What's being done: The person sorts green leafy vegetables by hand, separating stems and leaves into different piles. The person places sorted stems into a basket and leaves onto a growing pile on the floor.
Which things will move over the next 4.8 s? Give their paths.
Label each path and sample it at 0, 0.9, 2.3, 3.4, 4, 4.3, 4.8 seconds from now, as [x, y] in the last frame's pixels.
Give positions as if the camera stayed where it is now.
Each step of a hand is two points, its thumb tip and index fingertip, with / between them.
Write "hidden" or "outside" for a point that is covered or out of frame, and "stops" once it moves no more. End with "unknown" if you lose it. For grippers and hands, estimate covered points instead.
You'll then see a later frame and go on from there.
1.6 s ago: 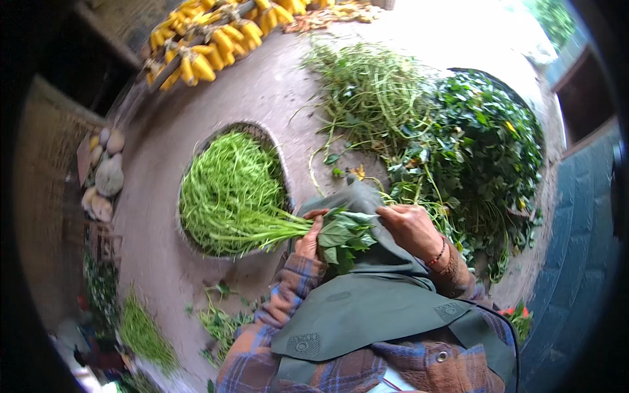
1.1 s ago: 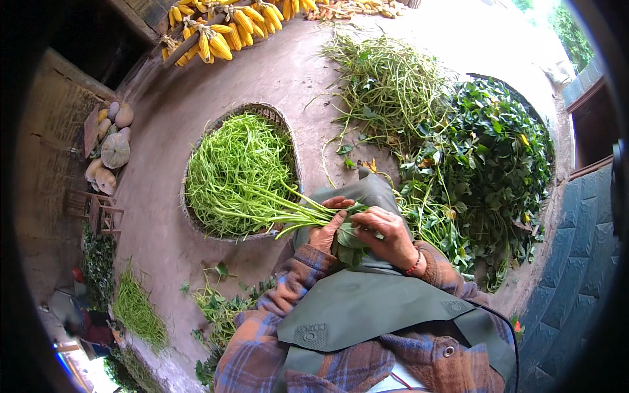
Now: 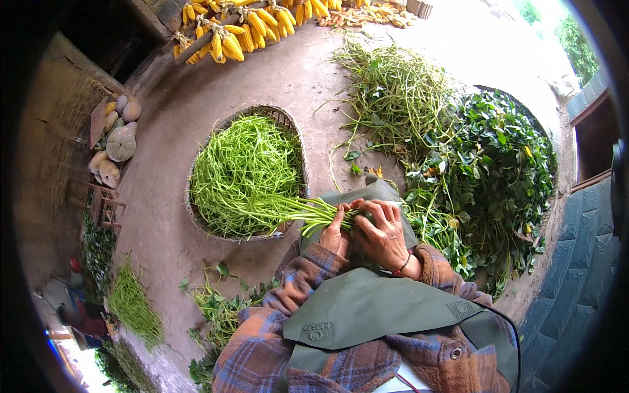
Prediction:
bunch of green leaf stalks: [313, 211] [334, 211] [321, 211] [316, 214] stops
left hand: [340, 204]/[358, 201] [356, 215]/[372, 207] [362, 211]/[362, 209] [351, 210]/[350, 209] stops
right hand: [357, 232]/[357, 215] [362, 234]/[354, 227] [378, 204]/[373, 207] [393, 200]/[391, 201] [374, 222]/[377, 220] [392, 195]/[388, 196] [366, 221]/[371, 220]

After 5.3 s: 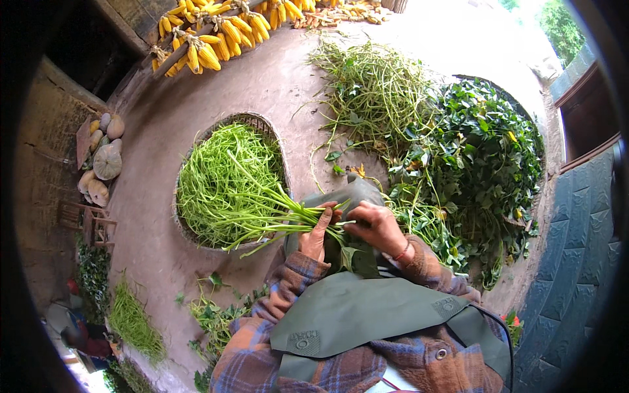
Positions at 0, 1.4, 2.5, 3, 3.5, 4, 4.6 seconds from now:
right hand: [350, 225]/[352, 219] [351, 223]/[347, 221] [348, 227]/[342, 225] [388, 187]/[384, 186] [354, 236]/[352, 230] [359, 229]/[356, 221] [369, 212]/[367, 212]

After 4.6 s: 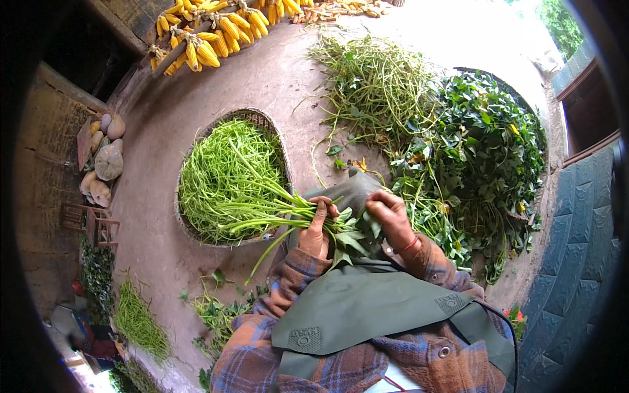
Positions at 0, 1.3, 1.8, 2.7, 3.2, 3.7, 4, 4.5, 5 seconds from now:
bunch of green leaf stalks: [290, 211] [290, 210] [294, 213] [291, 209] [276, 210] [279, 208] [278, 213] [299, 201] [295, 196]
handful of dark green leaves: hidden hidden hidden [348, 229] [414, 178] hidden hidden hidden hidden
left hand: [322, 202]/[326, 201] [317, 201]/[322, 200] [326, 202]/[331, 203] [323, 203]/[326, 203] [297, 198]/[303, 200] [305, 194]/[307, 193] [307, 196]/[313, 197] [333, 199]/[336, 201] [328, 199]/[332, 200]
right hand: [371, 206]/[369, 205] [367, 210]/[363, 210] [340, 238]/[337, 225] [353, 220]/[354, 214] [429, 167]/[424, 167] [437, 169]/[431, 171] [330, 232]/[332, 223] [350, 214]/[354, 211] [373, 194]/[369, 194]

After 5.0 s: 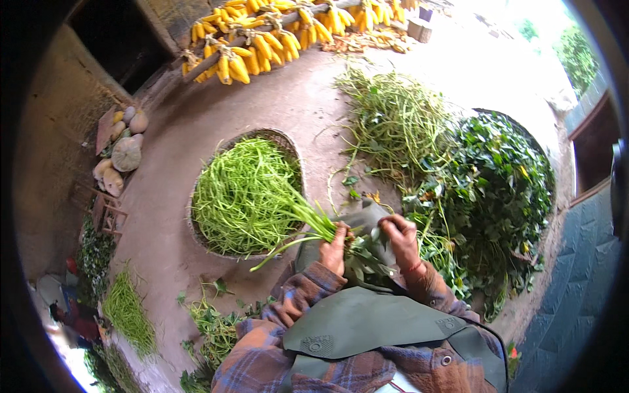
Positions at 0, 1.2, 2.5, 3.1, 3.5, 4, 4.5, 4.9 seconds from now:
left hand: [343, 225]/[345, 227] [338, 224]/[344, 229] [327, 220]/[332, 224] [325, 218]/[330, 224] [321, 214]/[326, 228] [321, 214]/[327, 233] [330, 219]/[335, 239] [320, 214]/[326, 230]
right hand: [385, 225]/[381, 224] [391, 226]/[390, 225] [385, 240]/[381, 234] [397, 226]/[393, 227] [366, 253]/[368, 252] [383, 242]/[380, 241] [354, 260]/[352, 262] [364, 255]/[363, 256]

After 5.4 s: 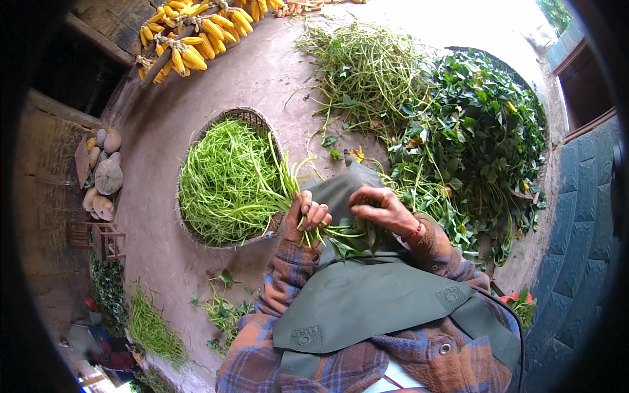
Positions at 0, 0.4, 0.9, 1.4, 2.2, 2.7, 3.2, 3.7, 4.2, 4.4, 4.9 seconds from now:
bunch of green leaf stalks: [289, 193] [286, 189] [282, 198] [276, 199] [277, 196] [277, 197] [282, 198] [275, 205] hidden hidden hidden
handful of dark green leaves: hidden hidden hidden [361, 235] [351, 249] [349, 248] [353, 245] [388, 216] [417, 204] [406, 210] [361, 234]
left hand: [293, 189]/[302, 210] [287, 188]/[300, 209] [295, 185]/[303, 202] [281, 185]/[294, 198] [293, 183]/[305, 200] [290, 184]/[302, 198] [299, 187]/[311, 201] [289, 202]/[297, 214] [211, 186]/[201, 188] [305, 216]/[300, 209] [352, 222]/[350, 205]
right hand: [357, 211]/[351, 207] [347, 239]/[334, 232] [339, 232]/[338, 225] [352, 211]/[347, 211] [336, 227]/[330, 228] [335, 226]/[330, 228] [339, 225]/[334, 225] [395, 186]/[392, 187] [428, 179]/[424, 179] [413, 184]/[409, 182] [360, 213]/[355, 205]

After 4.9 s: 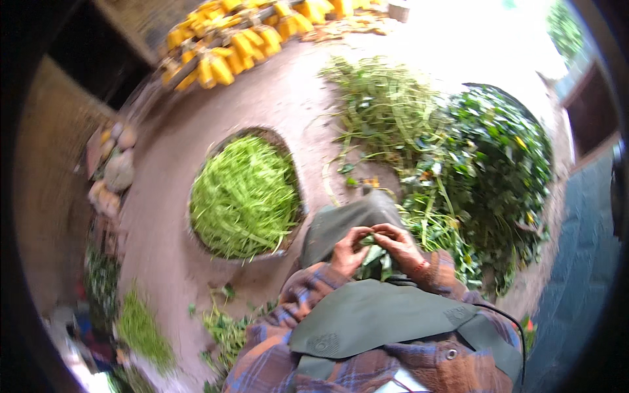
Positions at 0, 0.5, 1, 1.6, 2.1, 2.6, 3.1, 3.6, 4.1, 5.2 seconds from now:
handful of dark green leaves: [375, 257] [535, 148] hidden hidden hidden hidden hidden hidden hidden hidden
long green vine with side stalks: hidden hidden [419, 225] [366, 215] [356, 240] [378, 255] [360, 242] [358, 241] [351, 222] [354, 234]
single stalk with green leaf: hidden hidden hidden hidden hidden [478, 200] [447, 167] [464, 199] hidden hidden
left hand: [368, 245]/[366, 230] [335, 242]/[336, 239] [322, 233]/[329, 231] [319, 206]/[321, 198] [333, 214]/[338, 207] [369, 230]/[373, 225] [334, 218]/[337, 215] [332, 221]/[334, 217] [352, 228]/[352, 222] [325, 209]/[325, 205]
right hand: [377, 237]/[372, 230] [543, 168]/[539, 170] [407, 246]/[415, 244] [423, 240]/[417, 238] [399, 216]/[402, 200] [401, 199]/[401, 195] [456, 158]/[448, 161] [483, 162]/[471, 159] [361, 239]/[367, 230] [461, 212]/[458, 214]

